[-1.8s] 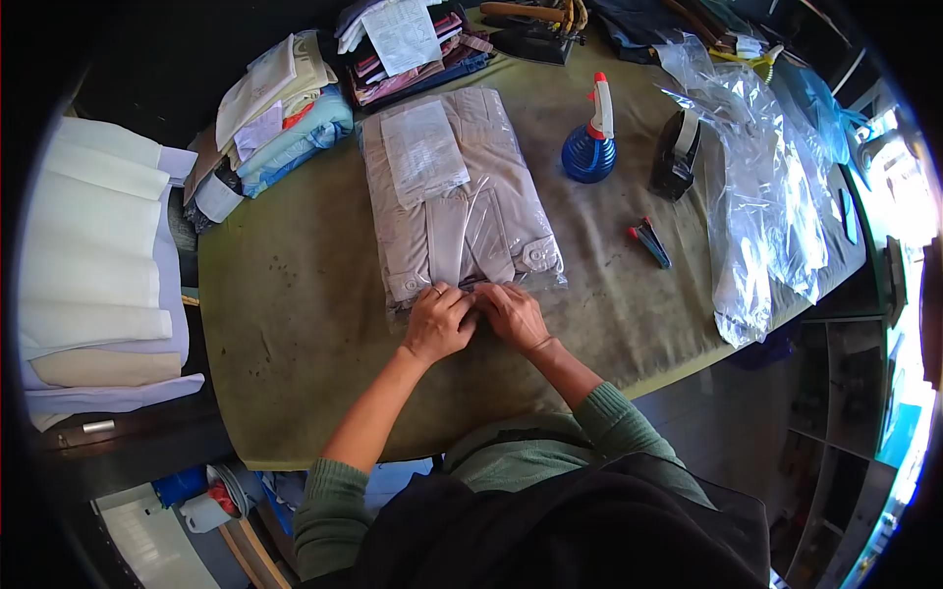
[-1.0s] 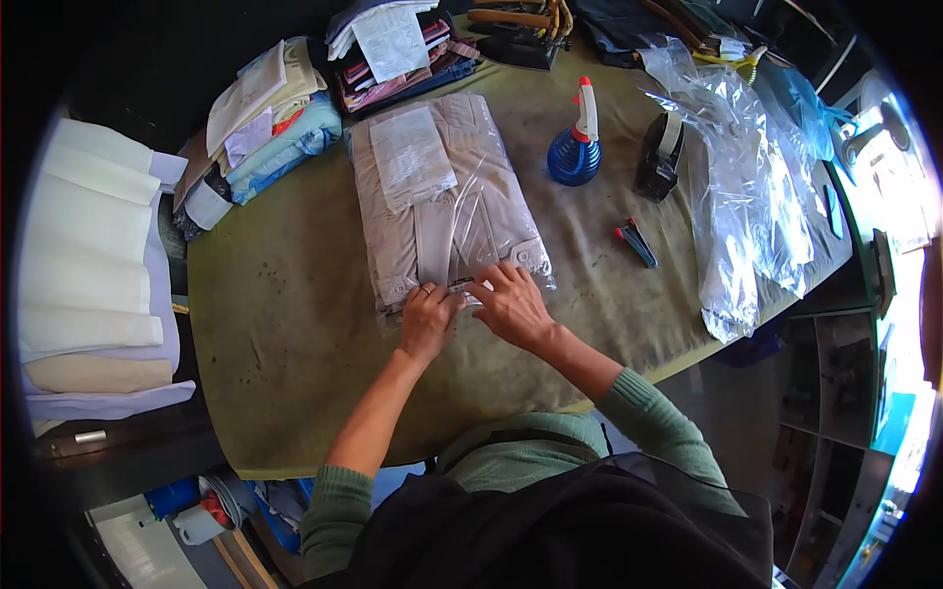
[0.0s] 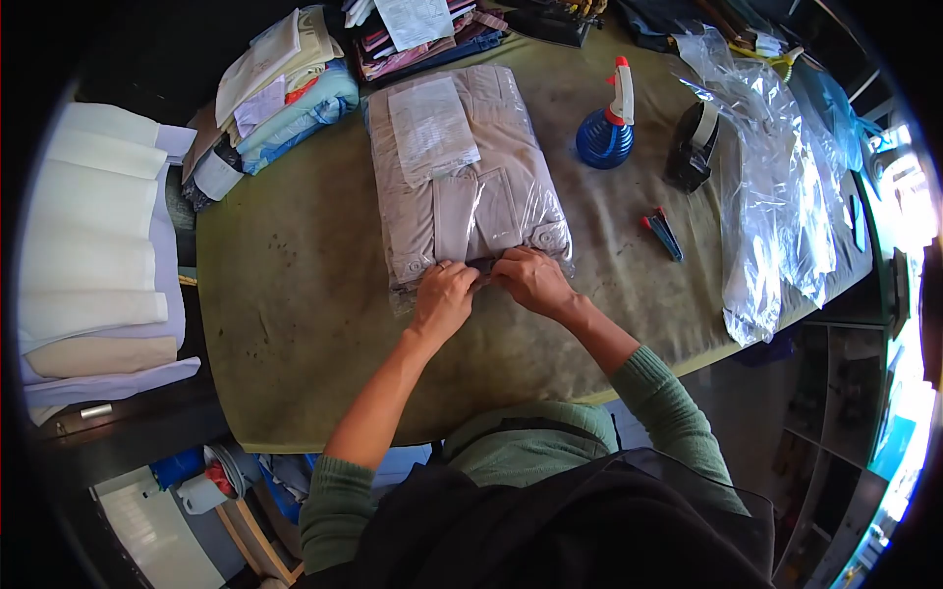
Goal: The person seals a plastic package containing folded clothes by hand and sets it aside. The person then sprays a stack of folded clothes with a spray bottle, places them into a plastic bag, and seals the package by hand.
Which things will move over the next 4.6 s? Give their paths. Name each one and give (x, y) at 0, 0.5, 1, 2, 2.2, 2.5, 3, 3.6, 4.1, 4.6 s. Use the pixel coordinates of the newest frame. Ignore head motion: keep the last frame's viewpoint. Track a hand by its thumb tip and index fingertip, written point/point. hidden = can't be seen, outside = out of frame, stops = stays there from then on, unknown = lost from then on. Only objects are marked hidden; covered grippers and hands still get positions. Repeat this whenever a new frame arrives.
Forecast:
left hand: (474, 284)/(475, 279) (473, 284)/(473, 278) (472, 280)/(470, 275) (484, 282)/(479, 280) (484, 281)/(479, 280) (484, 282)/(479, 282) (486, 282)/(478, 282) (489, 282)/(483, 281) (486, 281)/(481, 280) (501, 272)/(495, 270)
right hand: (500, 281)/(499, 278) (505, 287)/(493, 279) (499, 289)/(498, 284) (649, 180)/(644, 164) (714, 164)/(713, 166) (706, 148)/(697, 159) (714, 140)/(711, 149) (693, 163)/(692, 170) (697, 188)/(695, 186) (545, 297)/(540, 285)

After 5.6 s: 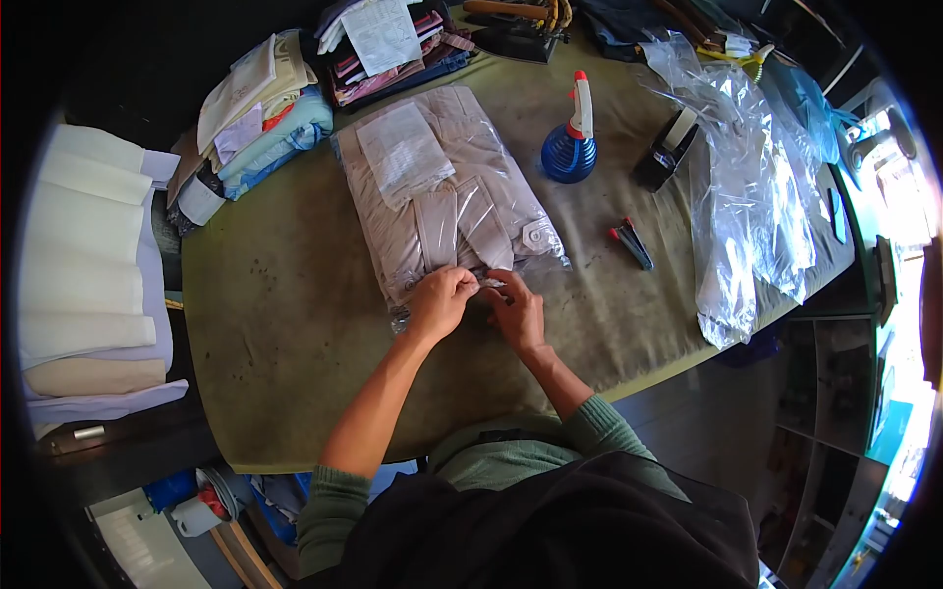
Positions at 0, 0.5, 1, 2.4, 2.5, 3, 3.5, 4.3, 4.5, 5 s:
left hand: (476, 286)/(469, 282) (477, 291)/(470, 291) (465, 305)/(466, 300) (457, 316)/(456, 304) (449, 327)/(443, 307) (407, 333)/(404, 326) (399, 326)/(399, 328) (402, 332)/(410, 342) (414, 327)/(408, 320) (407, 332)/(411, 324)
right hand: (484, 292)/(491, 269) (496, 288)/(504, 261) (480, 304)/(482, 297) (481, 299)/(468, 293) (479, 304)/(466, 296) (469, 313)/(467, 308) (469, 308)/(469, 302) (407, 327)/(401, 338) (409, 328)/(404, 336) (423, 324)/(426, 326)

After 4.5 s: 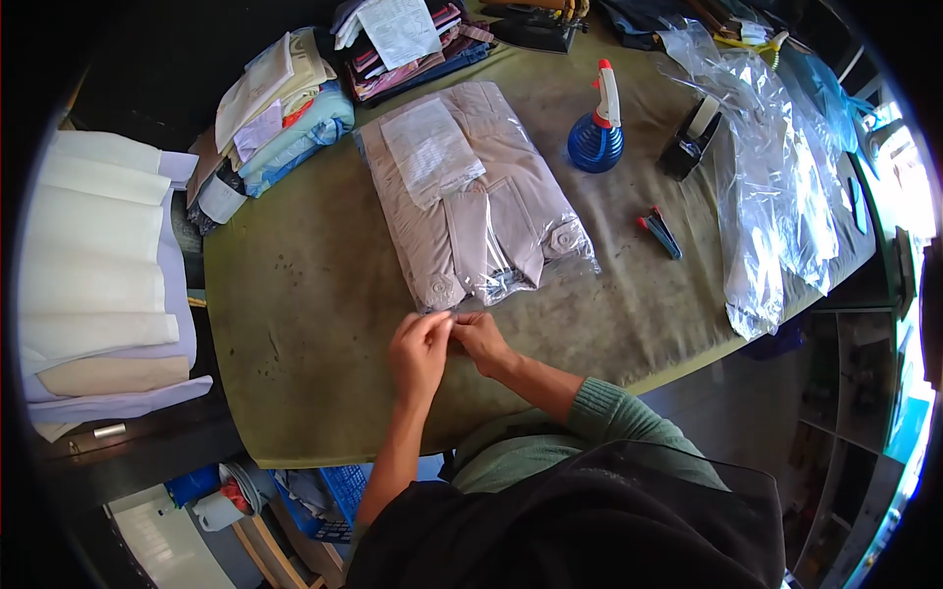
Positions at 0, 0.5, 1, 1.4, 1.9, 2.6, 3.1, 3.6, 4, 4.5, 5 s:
right hand: (440, 320)/(434, 329) (454, 316)/(457, 318) (461, 315)/(457, 310) (461, 312)/(457, 306) (459, 300)/(456, 297) (460, 306)/(458, 304) (462, 306)/(462, 304) (713, 153)/(712, 151) (696, 131)/(690, 140) (700, 139)/(695, 141) (676, 154)/(671, 165)

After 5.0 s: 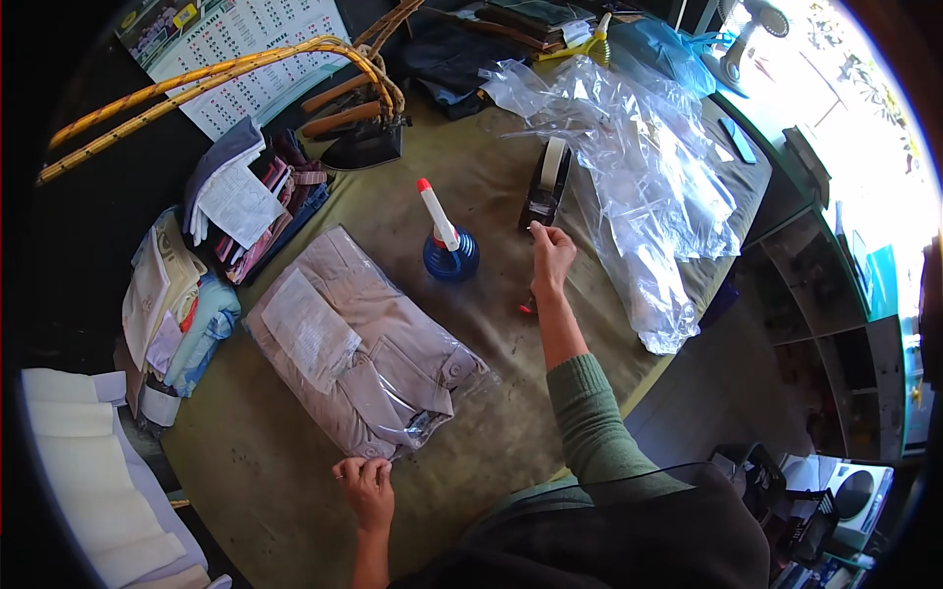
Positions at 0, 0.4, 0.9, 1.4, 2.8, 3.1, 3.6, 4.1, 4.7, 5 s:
beige folded clothes in clear plastic package: (361, 345) (362, 345) (361, 345) (362, 348) (363, 344) (362, 345) (356, 349) (352, 350) (350, 350) (338, 348)
left hand: (389, 466)/(383, 467) (386, 465)/(383, 464) (410, 443)/(407, 443) (405, 439)/(404, 436) (405, 437)/(402, 435) (403, 439)/(400, 436) (398, 445)/(396, 442) (397, 446)/(377, 447) (378, 429)/(398, 417) (345, 437)/(359, 431)
right hand: (532, 223)/(532, 234) (550, 239)/(556, 239) (438, 450)/(427, 444) (424, 440)/(416, 435) (413, 433)/(402, 391) (425, 440)/(414, 424) (404, 430)/(402, 431) (397, 424)/(396, 413) (445, 390)/(431, 380) (444, 389)/(429, 390)

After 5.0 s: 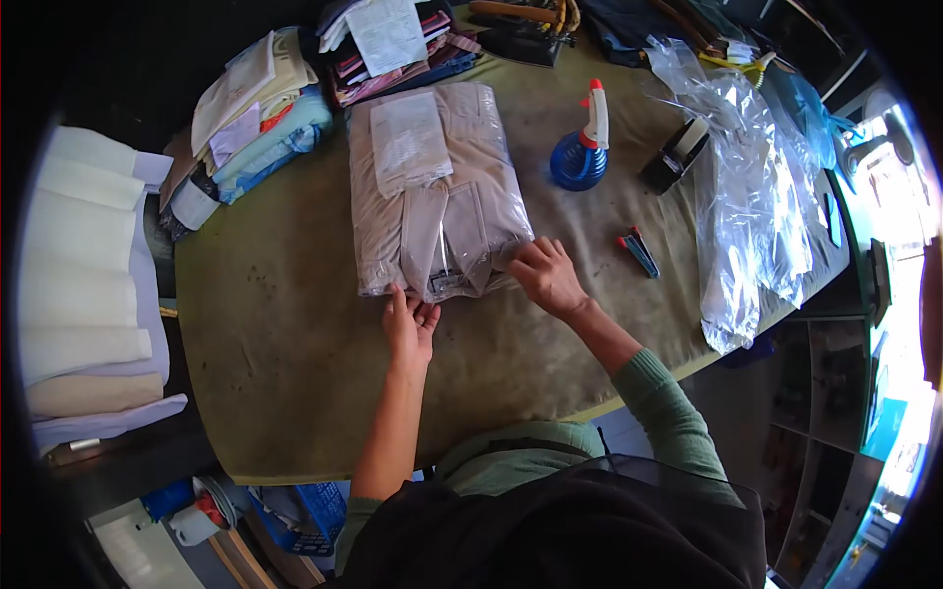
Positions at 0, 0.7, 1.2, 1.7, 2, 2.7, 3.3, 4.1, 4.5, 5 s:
left hand: (395, 284)/(408, 287) (497, 290)/(494, 285) (498, 292)/(495, 290) (495, 290)/(497, 280) (524, 301)/(526, 295) (534, 277)/(545, 281) (517, 290)/(516, 285) (510, 287)/(507, 281) stops
right hand: (524, 275)/(510, 269) (548, 288)/(541, 283) (542, 281)/(540, 277) (537, 274)/(538, 274) (543, 276)/(538, 270) (549, 288)/(544, 280) (527, 287)/(523, 284) stops

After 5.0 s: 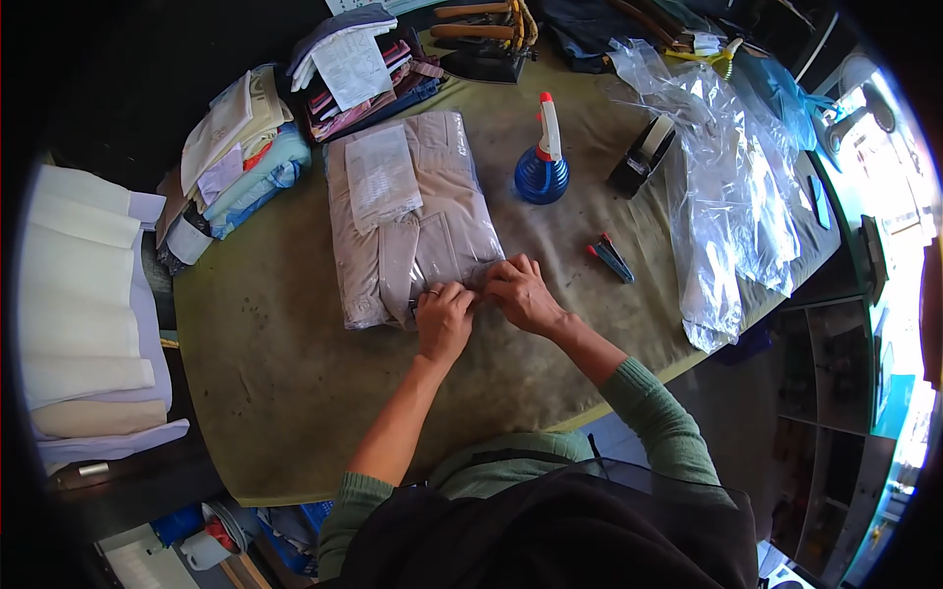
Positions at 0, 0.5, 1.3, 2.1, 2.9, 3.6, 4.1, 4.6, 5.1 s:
right hand: (498, 296)/(489, 297) (492, 303)/(486, 297) (499, 298)/(493, 292) (645, 153)/(639, 163) (636, 163)/(635, 172) (620, 177)/(617, 186) (619, 229)/(618, 227) (493, 312)/(484, 300) (495, 301)/(485, 287)

